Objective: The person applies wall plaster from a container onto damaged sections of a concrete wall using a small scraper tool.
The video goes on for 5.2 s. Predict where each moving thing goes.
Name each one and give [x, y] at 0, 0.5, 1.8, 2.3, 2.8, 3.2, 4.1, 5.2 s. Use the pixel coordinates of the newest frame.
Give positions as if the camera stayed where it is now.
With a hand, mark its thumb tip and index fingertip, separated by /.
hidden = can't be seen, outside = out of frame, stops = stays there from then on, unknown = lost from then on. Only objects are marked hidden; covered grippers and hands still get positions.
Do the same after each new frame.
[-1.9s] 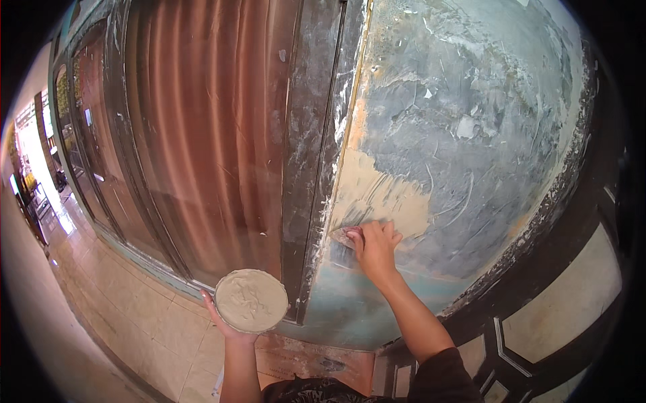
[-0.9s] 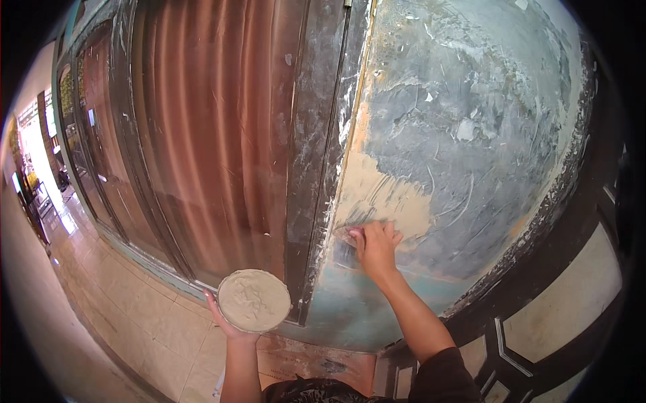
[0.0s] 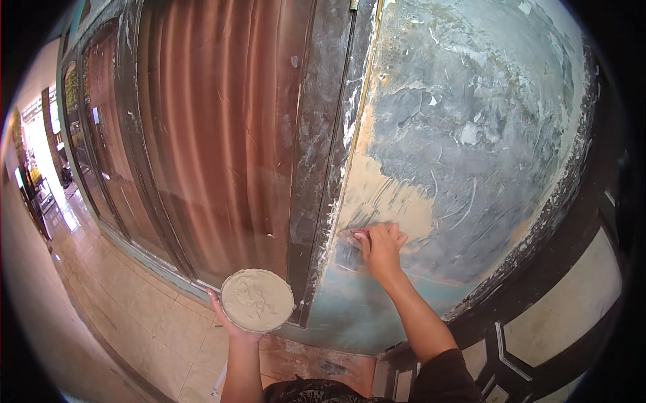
round tub of beige plaster: [257, 300] [264, 300] [265, 302] [303, 306] [300, 303] [303, 301] [316, 287] [316, 297]
small red plastic scraper: [353, 238] [352, 240] [376, 225] [345, 284] [361, 284] [366, 285] [377, 282] [365, 278]
left hand: [206, 292]/[240, 273] [212, 291]/[248, 272] [216, 290]/[253, 272] [254, 283]/[299, 273] [255, 282]/[297, 271] [263, 278]/[302, 270] [274, 261]/[314, 257] [273, 271]/[313, 266]
right hand: [361, 232]/[365, 230] [360, 236]/[363, 234] [383, 222]/[386, 220] [339, 264]/[341, 268] [364, 264]/[362, 266] [373, 267]/[370, 271] [383, 306]/[367, 298] [368, 309]/[350, 296]

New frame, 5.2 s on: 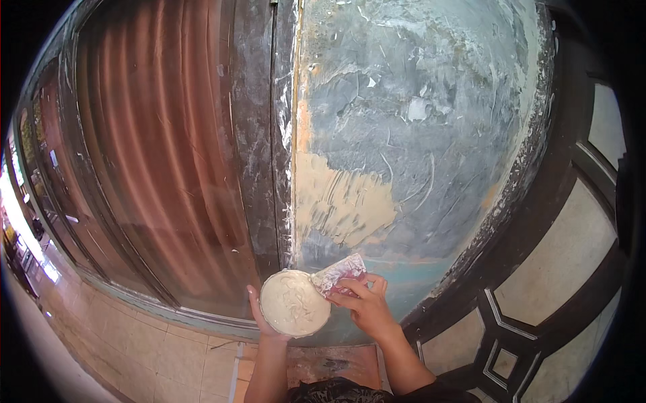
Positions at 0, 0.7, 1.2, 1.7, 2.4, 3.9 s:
round tub of beige plaster: [295, 303] [303, 306] [280, 301] [279, 300] [279, 301] [278, 305]
small red plastic scraper: [339, 276] [335, 253] [331, 244] [332, 246] [333, 244] [344, 240]
left hand: [246, 286]/[285, 274] [256, 291]/[295, 277] [236, 291]/[270, 274] [234, 290]/[266, 273] [234, 292]/[266, 275] [234, 296]/[265, 280]
right hand: [350, 306]/[328, 297] [351, 269]/[341, 258] [344, 249]/[341, 242] [346, 248]/[347, 240] [346, 246]/[348, 238] [353, 243]/[355, 236]

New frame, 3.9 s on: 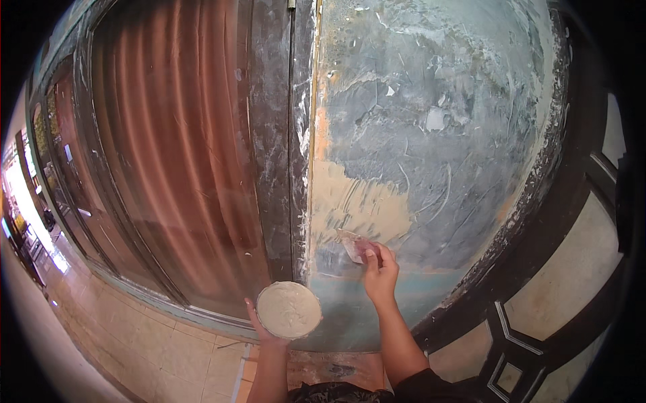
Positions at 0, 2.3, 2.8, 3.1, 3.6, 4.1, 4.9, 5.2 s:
small red plastic scraper: [358, 248] [325, 293] [345, 262] [346, 258] [348, 259] [344, 260] [325, 297] [324, 302]
right hand: [367, 252]/[369, 244] [342, 315]/[323, 310] [357, 265]/[358, 260] [356, 260]/[359, 253] [357, 260]/[358, 254] [356, 260]/[357, 254] [347, 315]/[330, 311] [343, 319]/[328, 316]

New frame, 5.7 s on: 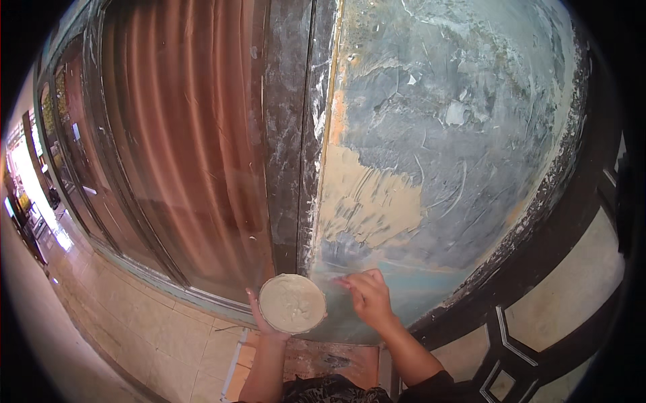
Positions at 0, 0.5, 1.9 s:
small red plastic scraper: [338, 281] [341, 249] [332, 264]
right hand: [349, 287]/[345, 279] [348, 250]/[351, 245] [350, 268]/[345, 260]

